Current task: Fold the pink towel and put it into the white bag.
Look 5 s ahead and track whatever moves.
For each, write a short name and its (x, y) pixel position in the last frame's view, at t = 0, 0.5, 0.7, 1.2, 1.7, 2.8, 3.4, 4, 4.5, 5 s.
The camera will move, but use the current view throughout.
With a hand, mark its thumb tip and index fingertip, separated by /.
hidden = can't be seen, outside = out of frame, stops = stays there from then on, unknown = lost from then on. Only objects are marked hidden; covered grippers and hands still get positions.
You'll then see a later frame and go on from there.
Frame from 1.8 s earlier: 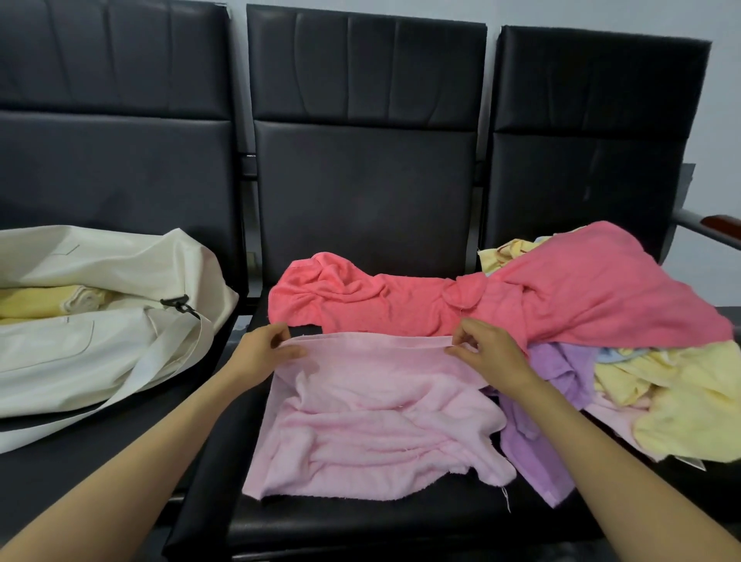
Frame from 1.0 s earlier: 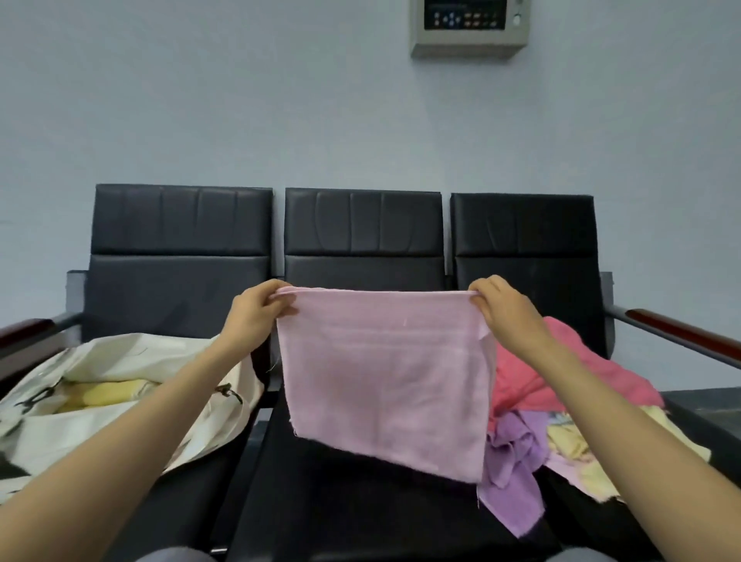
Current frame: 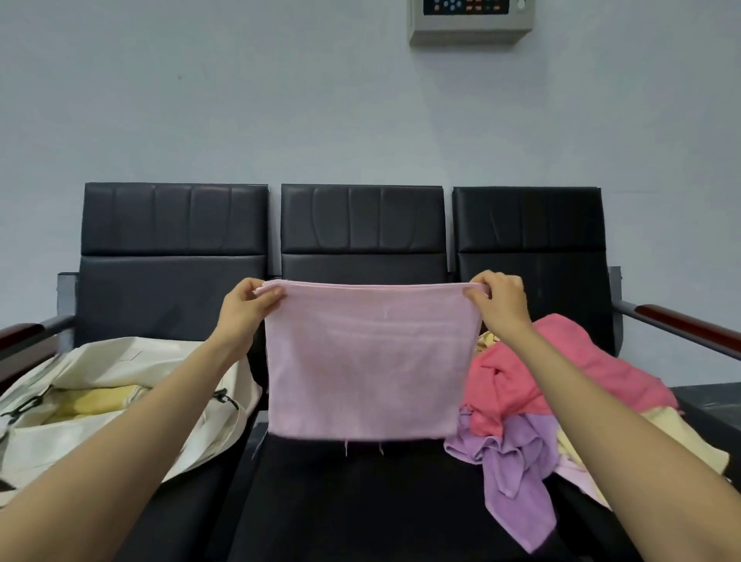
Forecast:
light pink towel: (370, 362) (378, 438) (383, 501) (374, 485) (369, 495) (398, 480) (417, 475) stops
left hand: (282, 290)/(276, 293) (281, 410)/(282, 418) (293, 459)/(295, 465) (288, 439)/(294, 443) (301, 476)/(279, 461) (389, 456)/(388, 416) (392, 438)/(395, 428) (404, 474)/(395, 445) (397, 465)/(361, 462) (396, 455)/(394, 445)
right hand: (470, 289)/(470, 292) (466, 406)/(461, 405) (469, 453)/(460, 448) (441, 423)/(443, 421) (439, 438)/(436, 429) (410, 438)/(406, 442) (430, 466)/(430, 443) (415, 464)/(419, 440) (433, 465)/(462, 444) (431, 462)/(442, 436)

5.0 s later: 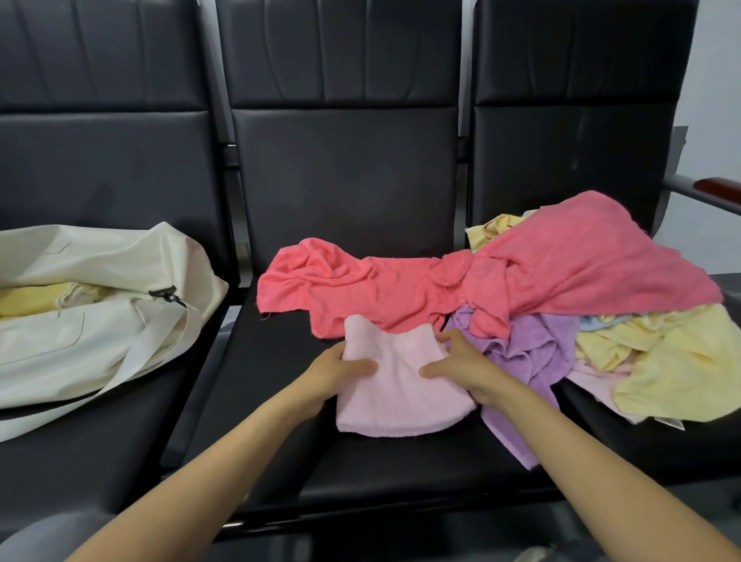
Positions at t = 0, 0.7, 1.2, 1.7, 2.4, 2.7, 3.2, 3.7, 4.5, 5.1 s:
light pink towel: (399, 382) (353, 362) (363, 347) (298, 289) (69, 262) (2, 271) outside outside outside outside
left hand: (377, 365)/(376, 352) (323, 373)/(320, 316) (322, 356)/(324, 321) (258, 309)/(252, 286) (57, 273)/(55, 271) outside/(3, 277) outside outside outside outside
right hand: (421, 371)/(436, 340) (383, 367)/(379, 324) (403, 349)/(399, 317) (359, 292)/(368, 281) (167, 258)/(162, 236) (78, 266)/(67, 262) (22, 328)/(25, 323) outside outside (40, 335)/(48, 332)

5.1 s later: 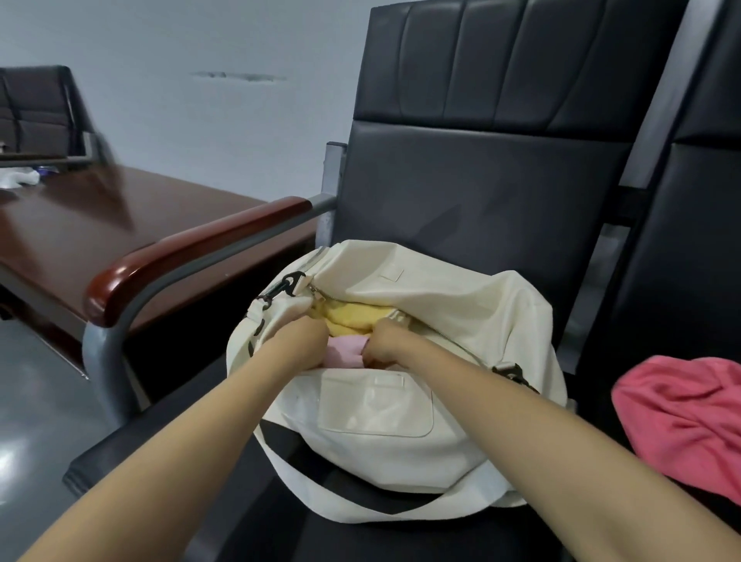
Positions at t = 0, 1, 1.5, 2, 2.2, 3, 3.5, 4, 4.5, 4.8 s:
light pink towel: (344, 351) (325, 345) stops
coral pink towel: (683, 417) (683, 417) (683, 417) (640, 450) (611, 457) (623, 457) (611, 461) (623, 473) (606, 483) (614, 494)
left hand: (322, 352)/(314, 348) outside outside outside outside outside outside outside outside outside
right hand: (363, 363)/(369, 360) outside outside outside outside outside outside outside outside outside

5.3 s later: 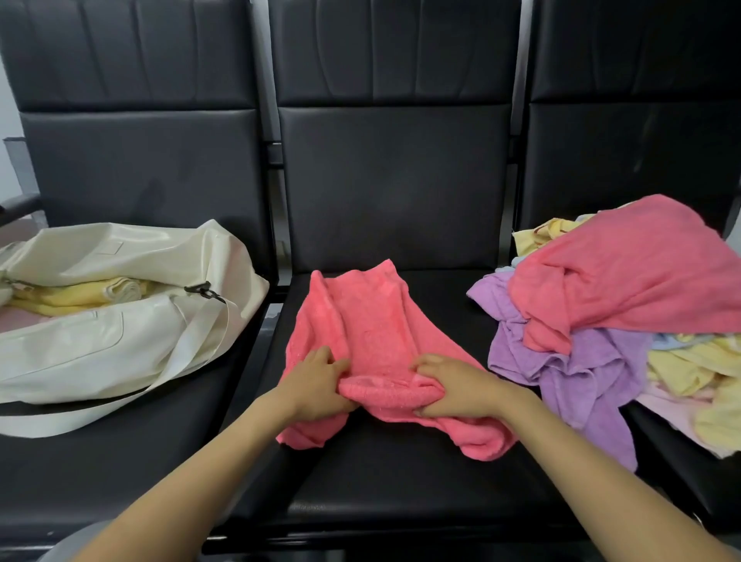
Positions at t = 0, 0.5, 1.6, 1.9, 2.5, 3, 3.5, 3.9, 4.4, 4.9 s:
coral pink towel: (380, 359) (385, 364) (386, 248) (400, 326) (396, 374) (396, 376) (392, 376) (390, 352) (402, 366) (399, 365)
left hand: (359, 404)/(348, 376) (343, 398)/(344, 369) (304, 200)/(308, 186) (338, 347)/(341, 325) (368, 355)/(362, 358) (377, 381)/(376, 378) (380, 332)/(371, 338) (313, 305)/(306, 310) (313, 301)/(303, 294) (311, 302)/(308, 297)
right hand: (414, 413)/(421, 396) (417, 406)/(432, 392) (462, 215)/(462, 193) (462, 356)/(457, 345) (421, 394)/(420, 370) (421, 399)/(411, 384) (399, 365)/(412, 369) (448, 296)/(465, 303) (440, 299)/(446, 286) (443, 303)/(442, 291)

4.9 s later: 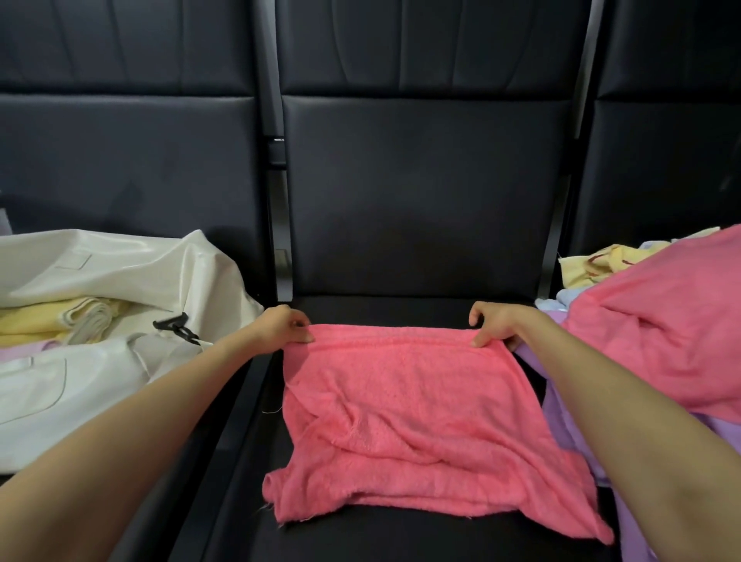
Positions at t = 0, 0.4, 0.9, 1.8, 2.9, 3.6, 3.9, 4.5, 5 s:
coral pink towel: (417, 423) (419, 416) (448, 422) (457, 474) (429, 526) (424, 479) (420, 476) (446, 501) (516, 513)
left hand: (312, 338)/(309, 328) (302, 317)/(293, 322) (248, 211)/(239, 225) (162, 137)/(161, 154) (271, 429)/(259, 444) (309, 387)/(282, 399) (314, 420)/(276, 418) (397, 393)/(404, 397) (549, 417)/(554, 449)
right hand: (473, 345)/(473, 329) (489, 340)/(487, 338) (661, 336)/(692, 306) outside (592, 465)/(583, 454) (547, 408)/(558, 417) (557, 429)/(544, 398) (437, 480)/(428, 426) (558, 406)/(550, 439)

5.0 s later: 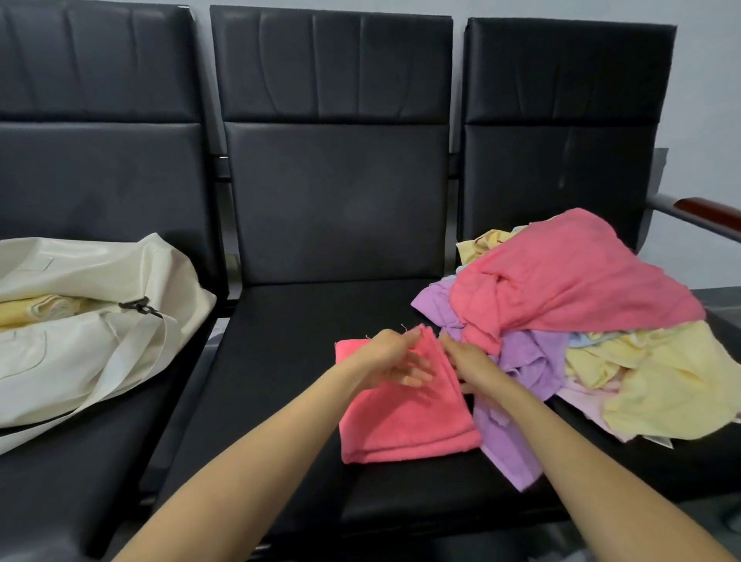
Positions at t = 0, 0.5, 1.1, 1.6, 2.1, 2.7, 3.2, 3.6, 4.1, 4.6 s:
coral pink towel: (405, 406) (410, 400) (398, 400) (322, 395) (317, 371) (315, 375) (228, 313) (101, 281) (12, 310) (24, 305)
left hand: (420, 334)/(423, 354) (397, 385)/(390, 358) (364, 383)/(334, 385) (285, 378)/(271, 381) (274, 357)/(260, 329) (270, 382)/(272, 330) (174, 326)/(170, 306) (30, 275)/(8, 267) outside outside
right hand: (435, 334)/(430, 356) (447, 385)/(441, 347) (399, 387)/(401, 356) (329, 388)/(385, 359) (340, 342)/(354, 334) (346, 395)/(343, 344) (279, 314)/(278, 289) (135, 263)/(155, 255) (77, 302)/(54, 308) (74, 292)/(58, 294)

